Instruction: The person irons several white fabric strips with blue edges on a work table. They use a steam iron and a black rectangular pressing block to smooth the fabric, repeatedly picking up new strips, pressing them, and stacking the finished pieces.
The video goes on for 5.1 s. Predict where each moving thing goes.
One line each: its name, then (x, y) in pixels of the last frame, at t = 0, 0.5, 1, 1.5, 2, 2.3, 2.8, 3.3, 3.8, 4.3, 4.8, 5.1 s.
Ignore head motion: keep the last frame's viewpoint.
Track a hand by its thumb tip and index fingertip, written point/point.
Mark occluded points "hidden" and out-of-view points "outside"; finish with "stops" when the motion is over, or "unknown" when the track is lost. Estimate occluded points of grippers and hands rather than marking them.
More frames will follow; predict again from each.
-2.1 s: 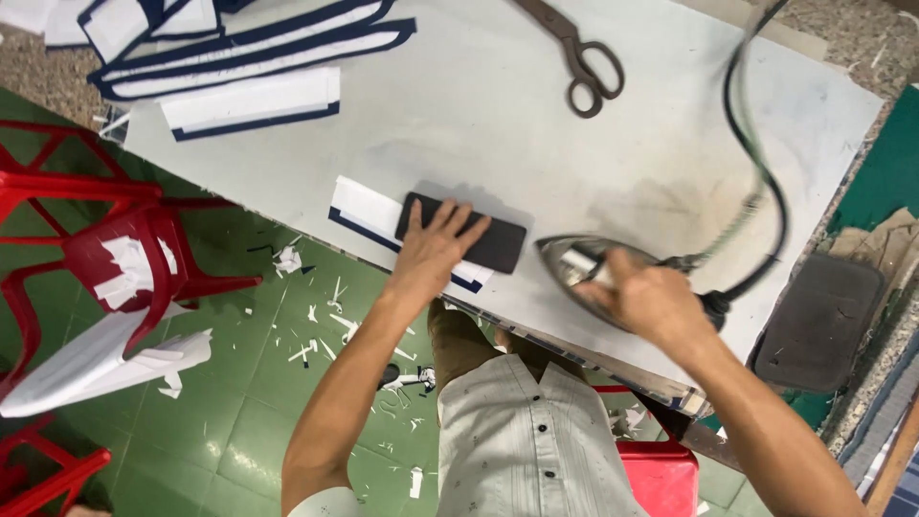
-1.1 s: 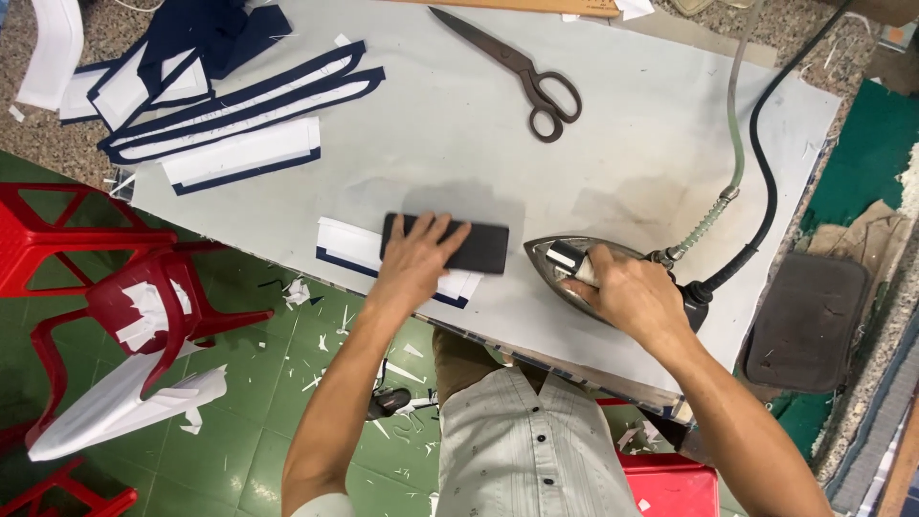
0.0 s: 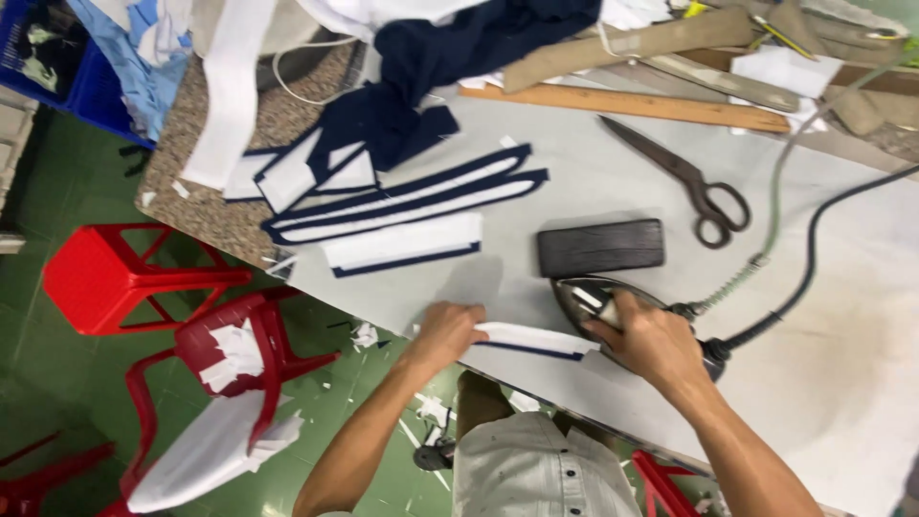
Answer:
steam iron: (629, 325) (621, 323) (596, 304) (599, 303) (633, 323) (692, 344) (686, 345) (698, 352) stops
white fabric strip with blue edge: (510, 339) (404, 234) (390, 243) stops
white fabric strip with blue edge: hidden hidden hidden hidden hidden hidden (397, 180) (433, 247) (552, 237) (495, 305) (545, 355) (552, 359)
white fabric strip with blue edge: (292, 175) (292, 175) (292, 175) (298, 156) (346, 108) (407, 186) (355, 158) (396, 237) (391, 225) (404, 208) stops
left hand: (489, 344)/(479, 329) (397, 250)/(396, 237) (310, 197)/(285, 145) (295, 170)/(278, 156) (320, 172)/(309, 175) (394, 193)/(387, 198) (354, 190)/(321, 204) (407, 269)/(411, 273) (383, 254)/(387, 253) (435, 295)/(471, 288) (513, 363)/(496, 352) (589, 380)/(618, 362)
right hand: (592, 331)/(616, 301) (592, 323)/(624, 297) (578, 298)/(612, 280) (573, 294)/(610, 292) (600, 315)/(628, 302) (664, 356)/(688, 311) (721, 397)/(696, 340) (438, 290)/(449, 286) (553, 245)/(569, 244) (550, 356)/(553, 353) (606, 380)/(605, 375) (625, 401)/(614, 383)

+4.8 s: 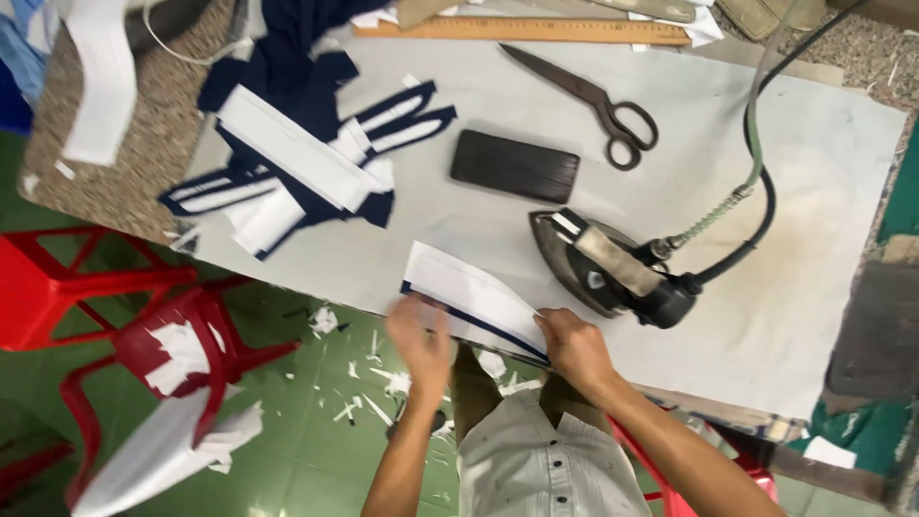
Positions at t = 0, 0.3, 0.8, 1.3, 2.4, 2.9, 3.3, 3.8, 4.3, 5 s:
steam iron: (610, 267) (610, 267) (604, 270) (612, 296) (607, 305) (594, 305) (575, 292) (566, 287) (551, 284) (536, 275)
left hand: (443, 312)/(423, 302) (522, 320)/(547, 297) (524, 336)/(549, 316) (527, 341)/(552, 320) (504, 320)/(514, 303) (483, 296)/(489, 276) (493, 316)/(487, 293) (480, 303)/(472, 280) (465, 286)/(461, 268) (463, 288)/(452, 258)
right hand: (538, 318)/(538, 314) (559, 337)/(547, 321) (629, 315)/(638, 262) (579, 290)/(592, 245) (574, 316)/(587, 294) (563, 322)/(570, 304) (541, 305)/(554, 286) (537, 301)/(548, 279) (523, 298)/(536, 281) (499, 304)/(513, 268)

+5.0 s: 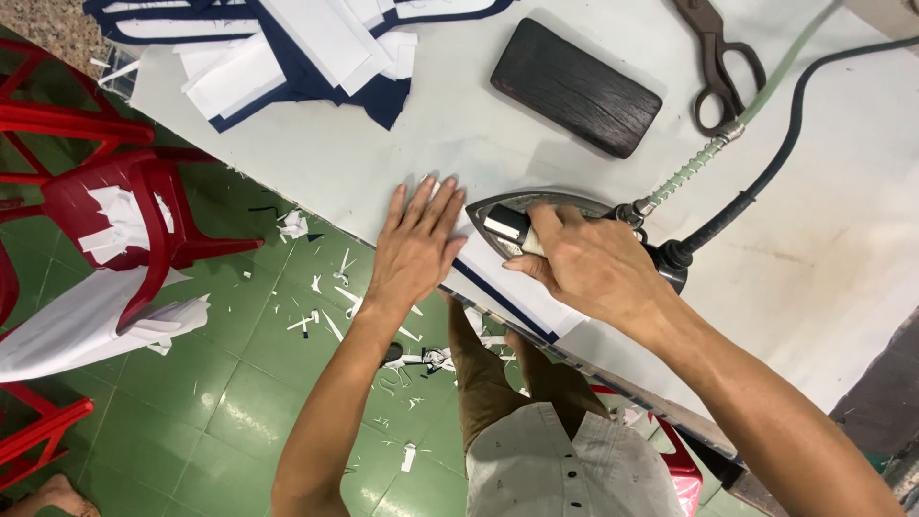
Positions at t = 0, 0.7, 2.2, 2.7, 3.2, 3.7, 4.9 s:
steam iron: (574, 240) (539, 204) (515, 198) (513, 209) (516, 206) (518, 206) (599, 270)
black rectangular pressing block: (576, 88) (576, 88) (473, 20) (338, 334) (394, 332) (369, 333) (436, 190)
left hand: (467, 231)/(463, 190) (461, 248)/(454, 201) (448, 105)/(433, 2) (348, 378)/(377, 307) (405, 355)/(398, 320) (377, 364)/(386, 309) (449, 226)/(459, 176)
right hand: (513, 263)/(540, 222) (488, 213)/(518, 186) (445, 213)/(472, 190) (447, 209)/(474, 183) (454, 207)/(481, 180) (456, 208)/(484, 185) (533, 278)/(567, 261)

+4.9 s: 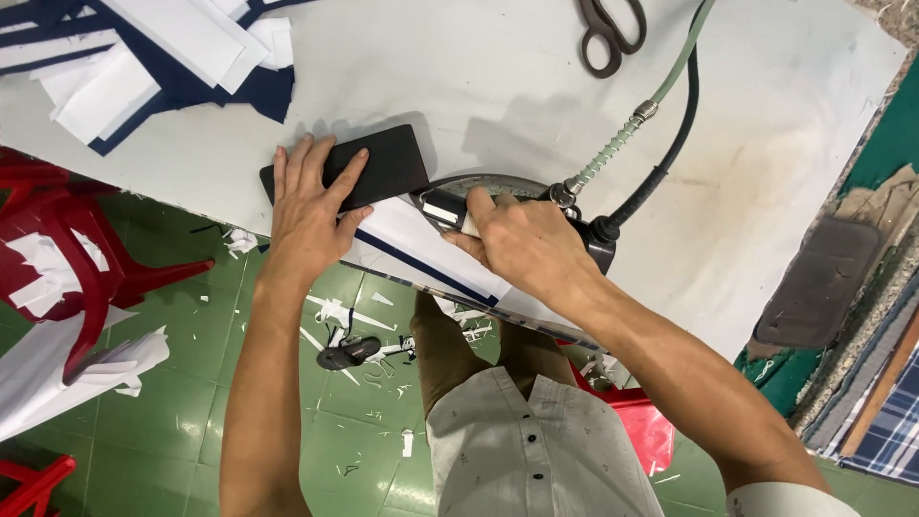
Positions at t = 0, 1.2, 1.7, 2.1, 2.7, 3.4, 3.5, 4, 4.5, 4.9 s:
steam iron: (514, 221) (467, 202) (493, 220) (506, 228) (530, 248) (541, 262) (541, 260) (536, 264) (532, 256) (561, 275)
black rectangular pressing block: (345, 171) (302, 159) (302, 159) (302, 159) (302, 159) (306, 155) (307, 148) (303, 154) (362, 188) (416, 216)
left hand: (371, 206)/(367, 152) (503, 311)/(492, 291) (532, 307)/(508, 279) (530, 307)/(511, 280) (519, 318)/(510, 296) (326, 191)/(318, 130) (318, 185)/(325, 124) (323, 189)/(320, 124) (366, 217)/(383, 165) (408, 247)/(441, 198)
right hand: (452, 240)/(484, 218) (399, 230)/(419, 201) (431, 250)/(453, 223) (447, 256)/(467, 232) (474, 266)/(496, 240) (475, 282)/(506, 254) (475, 282)/(506, 254) (469, 284)/(496, 255) (479, 270)/(499, 246) (522, 297)/(527, 279)

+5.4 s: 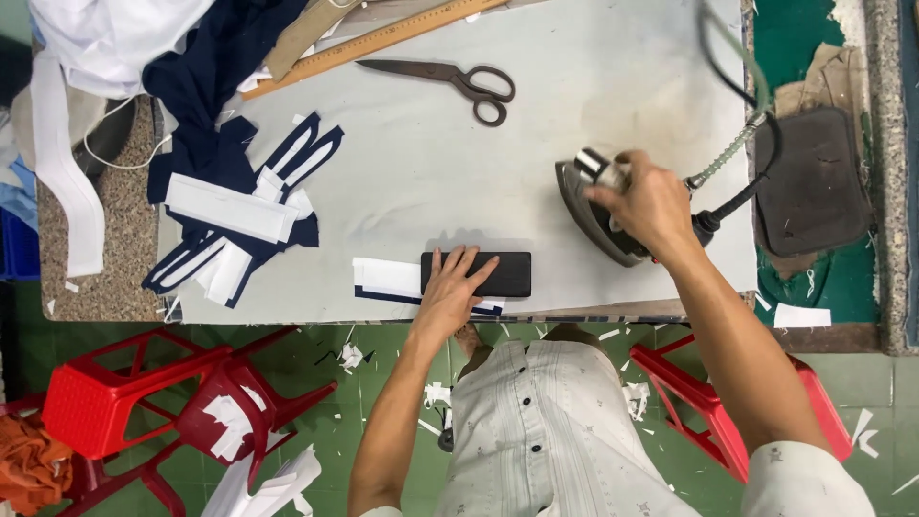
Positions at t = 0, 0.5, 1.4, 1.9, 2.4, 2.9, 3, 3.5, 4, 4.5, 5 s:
steam iron: (625, 211) (622, 209) (621, 208) (617, 197) (605, 187) (596, 185) (591, 185) (598, 217) (606, 213) (612, 213) (603, 214)
black rectangular pressing block: (475, 274) (475, 276) (457, 187) stops
white fabric strip with blue edge: (424, 287) (424, 287) (424, 287) (410, 289) (247, 244) stops
white fabric strip with blue edge: (230, 210) (230, 210) (230, 210) (230, 210) (213, 201) (234, 203) (208, 176) (443, 259) (435, 259) (456, 270) (460, 276)
left hand: (478, 298)/(497, 258) (478, 301)/(496, 260) (460, 242)/(458, 226) (416, 284)/(403, 284) (245, 212)/(257, 198) (236, 197)/(236, 193) (234, 183)/(228, 182) (436, 236)/(445, 237) (516, 301)/(484, 263) (528, 306)/(506, 277) (517, 292)/(509, 280)
right hand: (586, 199)/(617, 169) (638, 243)/(625, 202) (595, 192)/(619, 172) (591, 174)/(622, 170) (582, 161)/(618, 158) (571, 158)/(605, 153) (572, 163)/(601, 152) (581, 202)/(605, 192) (574, 208)/(597, 191) (611, 251)/(616, 200) (626, 245)/(620, 200)

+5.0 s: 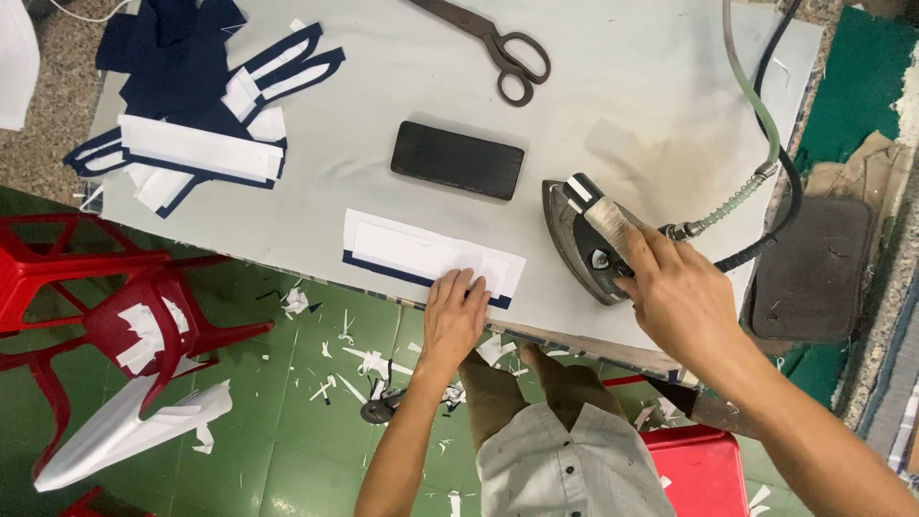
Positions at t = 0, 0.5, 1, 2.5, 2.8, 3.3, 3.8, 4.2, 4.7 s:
steam iron: (606, 241) (609, 241) (563, 245) (536, 235) (531, 236) (534, 238) (530, 231) (507, 226) (495, 217)
black rectangular pressing block: (457, 159) (457, 159) (457, 159) (465, 151) (406, 97) stops
left hand: (488, 293)/(484, 278) (486, 287)/(497, 260) (488, 294)/(501, 267) (449, 179)/(467, 144) (392, 161)/(380, 140) (418, 271)/(397, 246) (445, 261)/(432, 237) (434, 264)/(422, 249) (429, 261)/(413, 237)
right hand: (619, 282)/(629, 232) (588, 230)/(611, 196) (521, 247)/(531, 205) (503, 266)/(508, 242) (492, 267)/(498, 238) (493, 266)/(497, 229) (494, 254)/(502, 223) (480, 248)/(485, 227) (467, 236)/(476, 212)

